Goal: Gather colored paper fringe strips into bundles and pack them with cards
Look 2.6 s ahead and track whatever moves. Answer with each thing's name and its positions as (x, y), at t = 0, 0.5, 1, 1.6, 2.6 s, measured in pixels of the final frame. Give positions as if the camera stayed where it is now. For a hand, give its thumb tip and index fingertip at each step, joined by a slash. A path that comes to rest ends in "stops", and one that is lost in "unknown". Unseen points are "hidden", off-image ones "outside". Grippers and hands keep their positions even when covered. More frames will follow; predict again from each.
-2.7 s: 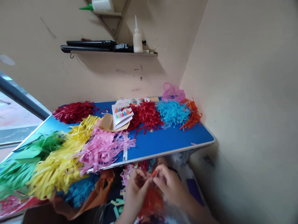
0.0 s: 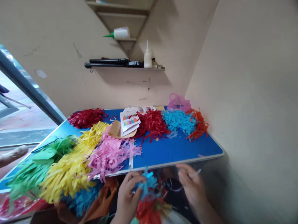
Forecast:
light blue paper tassel: (148, 184) (150, 181) (154, 198) (149, 205) (148, 205)
white string: (189, 179) (179, 177) (170, 174) (165, 170) hidden
left hand: (145, 183)/(148, 182) (139, 184)/(140, 174) (149, 181)/(151, 185) (149, 182)/(150, 179) (150, 188)/(151, 184)
right hand: (174, 174)/(169, 170) (157, 178)/(157, 185) (152, 179)/(153, 187) (158, 172)/(156, 175) (152, 187)/(150, 180)

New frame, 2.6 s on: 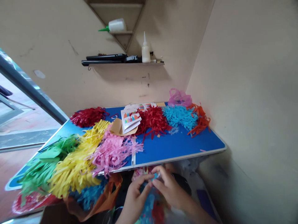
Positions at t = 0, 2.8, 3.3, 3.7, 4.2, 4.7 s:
light blue paper tassel: (151, 198) hidden hidden hidden (146, 184) (146, 184)
red paper fringe strip: hidden hidden hidden (143, 96) (160, 149) (137, 146)
right hand: (155, 181)/(152, 174) (148, 117)/(148, 115) (147, 106)/(149, 104) (140, 103)/(138, 104) (161, 160)/(154, 155) unknown

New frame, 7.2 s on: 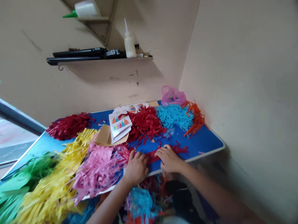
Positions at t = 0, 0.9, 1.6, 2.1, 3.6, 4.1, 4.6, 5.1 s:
red paper fringe strip: (152, 156) (151, 153) stops
left hand: (148, 163)/(150, 158) (145, 156)/(146, 158) (145, 153)/(146, 152) (148, 155)/(149, 154) (143, 151)/(142, 154) (147, 152)/(149, 154) (144, 155)/(145, 157) (145, 153)/(150, 153)
right hand: (161, 161)/(155, 158) (158, 150)/(159, 152) (157, 150)/(158, 148) (155, 152)/(155, 152) (158, 146)/(159, 147) (153, 149)/(154, 150) (158, 150)/(159, 151) (155, 151)/(155, 151)

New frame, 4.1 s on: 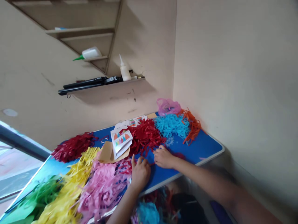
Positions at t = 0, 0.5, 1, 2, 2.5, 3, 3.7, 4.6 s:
red paper fringe strip: (152, 163) (154, 167) (152, 165) outside outside (155, 222) outside outside
left hand: (149, 165)/(151, 167) (147, 169)/(148, 171) (148, 167)/(152, 167) (150, 205)/(156, 200) (154, 217)/(158, 209) (142, 208)/(144, 210) (145, 203)/(148, 203) (148, 194)/(150, 197)
right hand: (155, 162)/(156, 163) (160, 162)/(161, 163) (157, 163)/(157, 164) (155, 207)/(158, 210) (154, 209)/(157, 206) (173, 141)/(173, 142) (148, 199)/(148, 197) (153, 191)/(151, 189)

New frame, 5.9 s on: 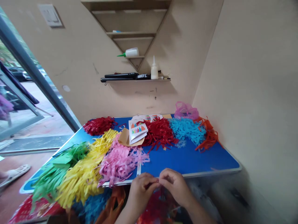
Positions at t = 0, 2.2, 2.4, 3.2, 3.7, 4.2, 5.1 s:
red paper fringe strip: (155, 202) hidden (136, 215) (151, 222) outside outside outside
white string: hidden hidden (179, 203) (197, 182) (197, 196) (147, 185) hidden
right hand: (159, 180)/(159, 184) (186, 206)/(185, 205) (186, 204)/(186, 206) (235, 174)/(230, 168) (239, 164)/(235, 167) (152, 188)/(148, 195) (146, 196)/(145, 200)

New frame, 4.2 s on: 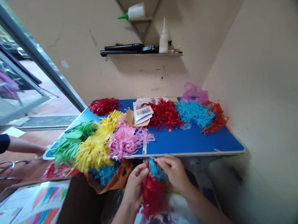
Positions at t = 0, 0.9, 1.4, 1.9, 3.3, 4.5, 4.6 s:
red paper fringe strip: (152, 193) (155, 197) (144, 187) stops
pink paper fringe strip: hidden hidden hidden hidden (88, 93) (162, 139) (162, 140)
pile of pink paper fringe: (127, 139) (127, 139) (127, 139) (127, 139) (115, 133) (120, 132) (120, 132)
left hand: (150, 170)/(146, 166) (152, 173)/(148, 175) (145, 159)/(145, 161) (133, 136)/(130, 136) (77, 80)/(75, 75) (158, 145)/(162, 143) (153, 144)/(157, 142)
right hand: (158, 161)/(154, 166) (152, 168)/(151, 170) unknown

